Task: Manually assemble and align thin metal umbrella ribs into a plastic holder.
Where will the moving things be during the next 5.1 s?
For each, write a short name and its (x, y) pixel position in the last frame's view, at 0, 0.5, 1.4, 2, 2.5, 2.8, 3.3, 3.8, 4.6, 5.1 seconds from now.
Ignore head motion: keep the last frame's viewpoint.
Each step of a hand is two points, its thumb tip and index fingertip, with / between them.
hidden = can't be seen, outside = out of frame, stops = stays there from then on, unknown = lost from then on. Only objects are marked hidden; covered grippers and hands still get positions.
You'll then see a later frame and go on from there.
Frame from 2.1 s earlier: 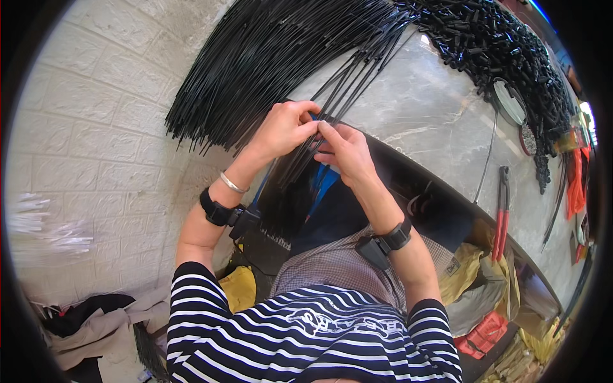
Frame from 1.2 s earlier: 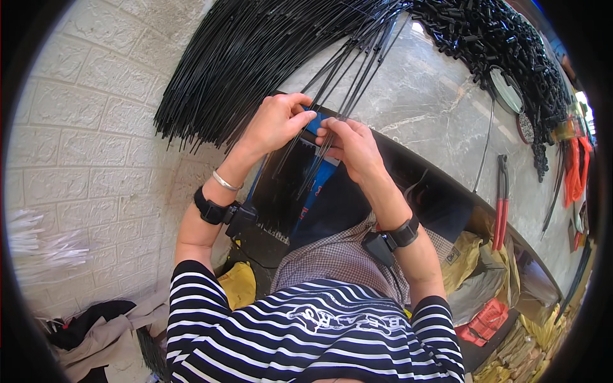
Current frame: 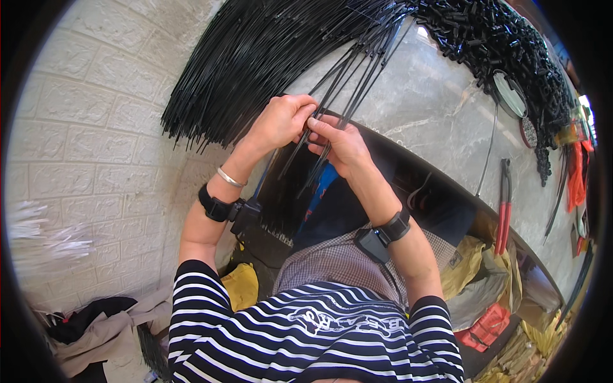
bundle of black umbrella ribs: (345, 96) (350, 91) (393, 99) (497, 75) (568, 116) (544, 119) (482, 92) (473, 133) (509, 164) (470, 176)
left hand: (312, 107)/(312, 112) (315, 84)/(306, 83) (344, 42)/(337, 9) unknown
right hand: (313, 119)/(309, 120) (317, 119)/(313, 123) (373, 131)/(361, 130) (504, 107)/(483, 96) (566, 140)/(560, 119) (538, 150)/(524, 137) (452, 192)/(433, 188) (458, 228)/(444, 225) (471, 250)/(460, 235) (453, 260)/(439, 254)

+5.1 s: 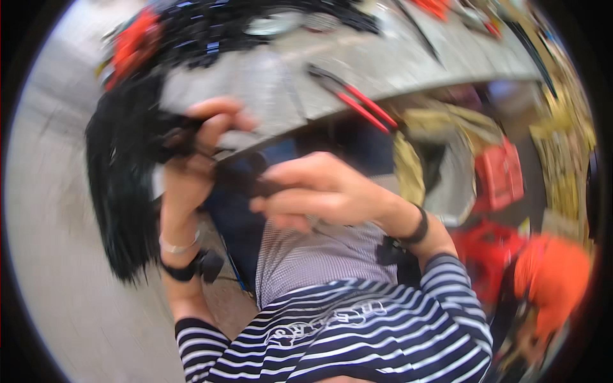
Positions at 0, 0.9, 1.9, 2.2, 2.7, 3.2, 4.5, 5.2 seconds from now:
bundle of black umbrella ribs: (196, 153) (235, 119) (270, 142) (273, 155) (286, 159) (274, 171) (263, 164) (265, 165)
left hand: (218, 115)/(238, 108) (239, 113)/(258, 88) (283, 162)/(281, 153) (279, 163)/(281, 157) (283, 157)/(287, 150) (282, 163)/(281, 153) (279, 164)/(277, 151) (279, 162)/(278, 149)
right hand: (273, 206)/(265, 212) (275, 175)/(270, 180) (280, 169)/(273, 170) (304, 174)/(303, 169) (240, 107)/(243, 94) (229, 83)/(231, 87) (232, 78)/(243, 86) (241, 77)/(251, 77)

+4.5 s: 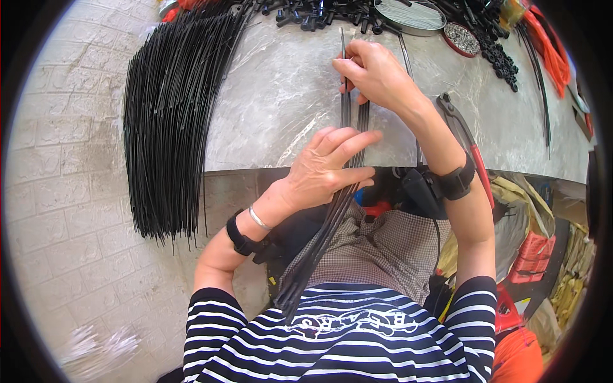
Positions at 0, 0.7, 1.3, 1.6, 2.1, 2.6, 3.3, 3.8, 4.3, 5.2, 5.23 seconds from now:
bundle of black umbrella ribs: (347, 182) (348, 183) (359, 165) (363, 162) (358, 151) (357, 150) (357, 151) (358, 152) (356, 155) stops
short thin silver wire: hidden hidden hidden hidden hidden hidden hidden (372, 46) (364, 45) (358, 46) (358, 46)
left hand: (363, 185)/(367, 173) (364, 184)/(369, 172) (367, 186)/(366, 175) (368, 187)/(370, 177) (361, 181)/(389, 175) (351, 182)/(387, 179) (351, 181)/(386, 179) (354, 181)/(387, 179) (349, 181)/(385, 179) stops
right hand: (339, 61)/(347, 72) (349, 62)/(359, 65) (371, 69)/(382, 64) (371, 94)/(377, 87) (368, 87)/(365, 77) (414, 20)/(413, 20) (375, 73)/(376, 71) (392, 45)/(390, 45) (383, 43)/(381, 43) (383, 49)/(379, 46) (382, 49)/(378, 45)

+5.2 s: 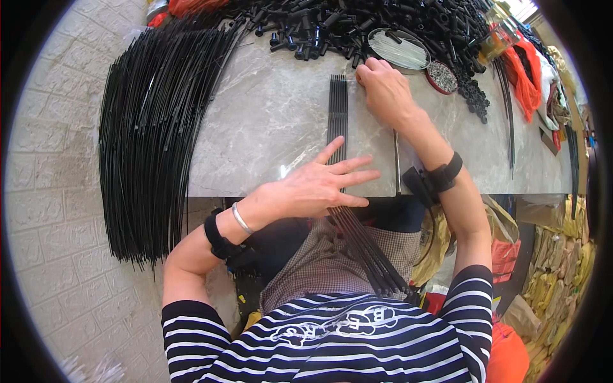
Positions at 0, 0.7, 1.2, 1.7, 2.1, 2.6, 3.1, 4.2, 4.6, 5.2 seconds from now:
short thin silver wire: (349, 80) (344, 80) (351, 82) (348, 81) (338, 80) (332, 86) stops
left hand: (329, 205)/(361, 205) (329, 204)/(359, 205) (328, 205)/(357, 206) (329, 207)/(354, 207) (329, 206)/(353, 206) (324, 208)/(351, 207) (319, 214)/(343, 214) stops
right hand: (368, 83)/(364, 79) (362, 82)/(359, 77) (370, 81)/(372, 78) (369, 83)/(367, 81) (361, 79)/(356, 77) (389, 57)/(387, 53) (401, 56)/(400, 54) (381, 84)/(378, 83) (381, 83)/(377, 83) (373, 84)/(368, 82)

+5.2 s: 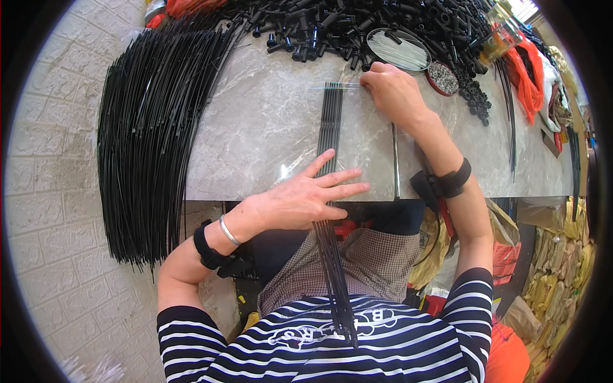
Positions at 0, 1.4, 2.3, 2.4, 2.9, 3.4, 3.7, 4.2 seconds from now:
bundle of black umbrella ribs: (325, 193) (331, 188) (332, 189) (330, 193) (328, 188) (328, 227) (323, 204) (324, 202)
left hand: (317, 216)/(337, 217) (331, 204)/(362, 191) (336, 200)/(355, 181) (337, 202)/(356, 183) (327, 189)/(341, 175) (350, 264)/(370, 229) (355, 255)/(367, 244) (344, 260)/(366, 253)
right hand: (372, 85)/(367, 83) (351, 256)/(330, 198) (343, 238)/(337, 224) (344, 240)/(338, 225) (337, 268)/(324, 254) (347, 262)/(339, 253) (385, 238)/(360, 145) (393, 51)/(391, 48)

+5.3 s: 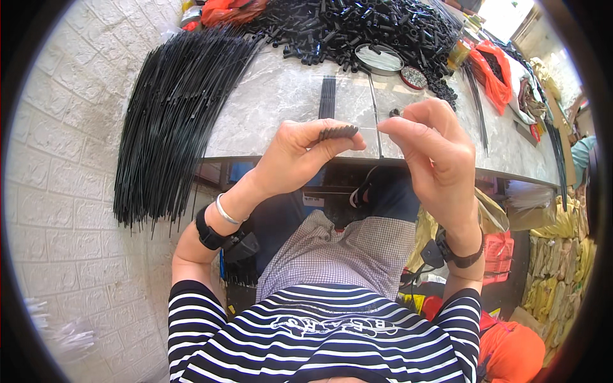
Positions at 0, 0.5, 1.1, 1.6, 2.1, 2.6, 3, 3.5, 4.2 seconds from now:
bundle of black umbrella ribs: (329, 126) (329, 126) (329, 126) (328, 129) (327, 130) (329, 130) (328, 117) (334, 139) (413, 205)
short thin silver wire: (327, 79) (327, 79) (327, 79) (327, 79) (327, 79) (327, 79) (327, 79) (327, 79) (338, 115)
short thin silver wire: (332, 77) (332, 77) (332, 77) (332, 77) (332, 77) (332, 77) (332, 77) (332, 77) (339, 112)
short thin silver wire: (369, 128) (367, 128) (355, 129) (341, 130) (327, 132) (333, 132) (309, 143) hidden hidden
left hand: (345, 144)/(355, 141) (344, 144)/(358, 141) (347, 145)/(360, 139) (345, 150)/(361, 132) (343, 151)/(359, 134) (349, 154)/(361, 138) (352, 157)/(357, 137) (340, 169)/(342, 157) (391, 198)/(400, 182)
right hand: (402, 136)/(390, 124) (403, 137)/(389, 123) (388, 135)/(375, 123) (375, 129)/(363, 119) (368, 138)/(350, 124) (372, 135)/(357, 123) (345, 147)/(323, 128) (360, 146)/(345, 110) (364, 177)/(358, 141)

